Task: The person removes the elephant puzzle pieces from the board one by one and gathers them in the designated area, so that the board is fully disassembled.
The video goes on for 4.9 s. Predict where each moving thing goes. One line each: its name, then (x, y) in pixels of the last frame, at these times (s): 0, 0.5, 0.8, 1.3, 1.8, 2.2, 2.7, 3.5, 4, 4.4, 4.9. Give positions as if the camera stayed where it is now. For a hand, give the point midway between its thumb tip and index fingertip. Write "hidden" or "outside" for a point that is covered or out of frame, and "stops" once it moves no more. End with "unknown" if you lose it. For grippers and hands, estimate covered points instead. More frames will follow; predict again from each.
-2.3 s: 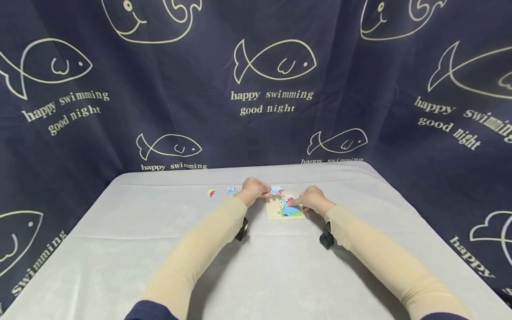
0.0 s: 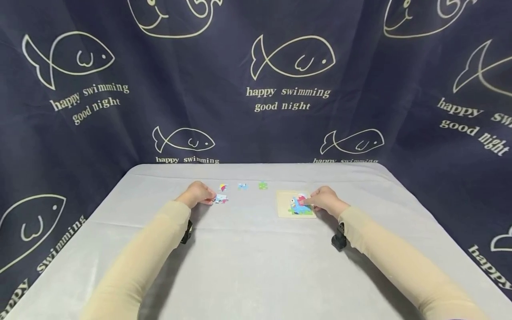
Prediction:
left hand: (219, 198) (218, 197) (218, 197) (224, 187) (240, 186) (264, 191) (285, 198) (294, 203) stops

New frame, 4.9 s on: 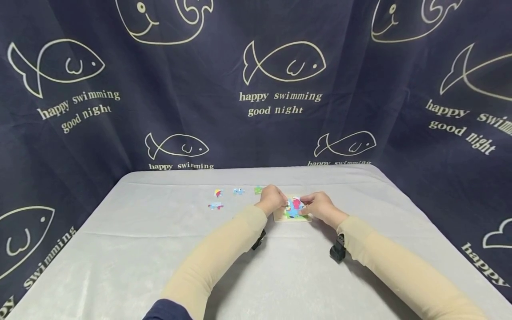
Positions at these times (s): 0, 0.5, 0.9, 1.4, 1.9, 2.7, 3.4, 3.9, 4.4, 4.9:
blue puzzle piece with elephant eye: (290, 205) (290, 205) (290, 204) (282, 198) (269, 198) (244, 201) (237, 205) stops
left hand: (292, 205) (292, 204) (291, 202) (283, 195) (270, 195) (246, 197) (239, 203) (238, 204) (236, 203) (240, 199)

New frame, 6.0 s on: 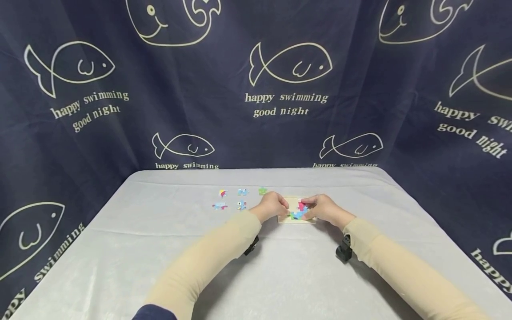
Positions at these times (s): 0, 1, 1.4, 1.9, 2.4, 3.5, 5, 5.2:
green and blue puzzle piece: (296, 215) (297, 215) (296, 214) (291, 208) (272, 202) (264, 205) hidden (262, 206)
left hand: (294, 212) (297, 217) (296, 214) (291, 208) (272, 200) (263, 205) (299, 205) (302, 205)

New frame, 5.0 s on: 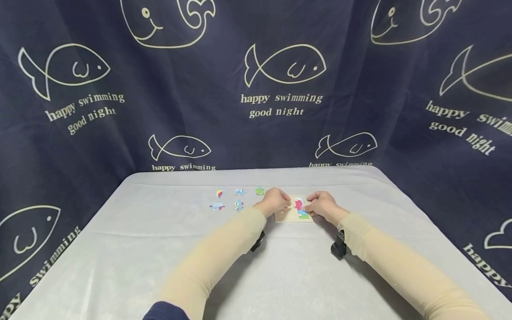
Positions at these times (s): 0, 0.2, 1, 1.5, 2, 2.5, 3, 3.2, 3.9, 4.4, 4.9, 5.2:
pale blue and pink corner puzzle piece: (299, 202) (299, 202) (300, 202) (301, 200) (298, 192) (285, 184) (268, 185) (261, 187) (235, 194) (218, 215) (214, 224) (214, 225)
left hand: (295, 204) (298, 204) (299, 204) (301, 203) (301, 193) (288, 185) (271, 186) (264, 186) (236, 193) (219, 215) (216, 224) (215, 225)

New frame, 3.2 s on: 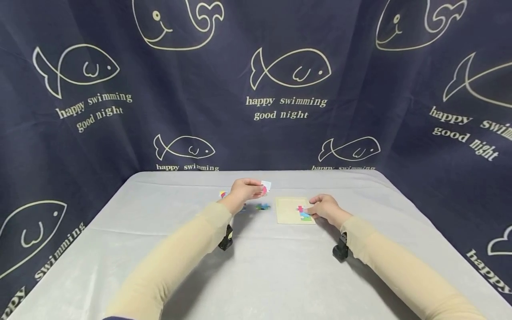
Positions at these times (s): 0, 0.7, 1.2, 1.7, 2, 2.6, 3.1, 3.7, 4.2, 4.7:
pale blue and pink corner puzzle piece: (265, 188) (239, 194) (222, 215) (218, 224) stops
left hand: (268, 187) (240, 193) (223, 215) (219, 223) (218, 224) (215, 219) (236, 212) (249, 206) (275, 203) (292, 200)

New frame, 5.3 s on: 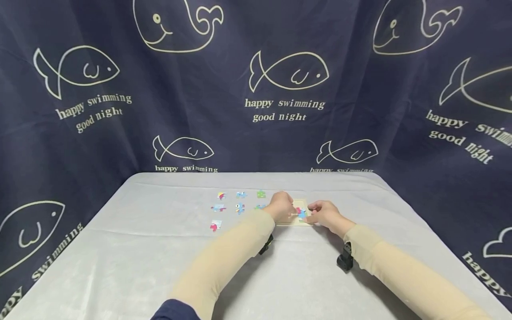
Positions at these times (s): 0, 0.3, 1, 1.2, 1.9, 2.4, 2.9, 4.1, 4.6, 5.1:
pink, blue and white puzzle piece: (302, 211) (302, 211) (302, 208) (302, 206) (290, 200) (281, 199) (267, 200) (238, 223) stops
left hand: (299, 210) (301, 213) (301, 210) (302, 207) (291, 199) (282, 198) (267, 197) (239, 222) stops

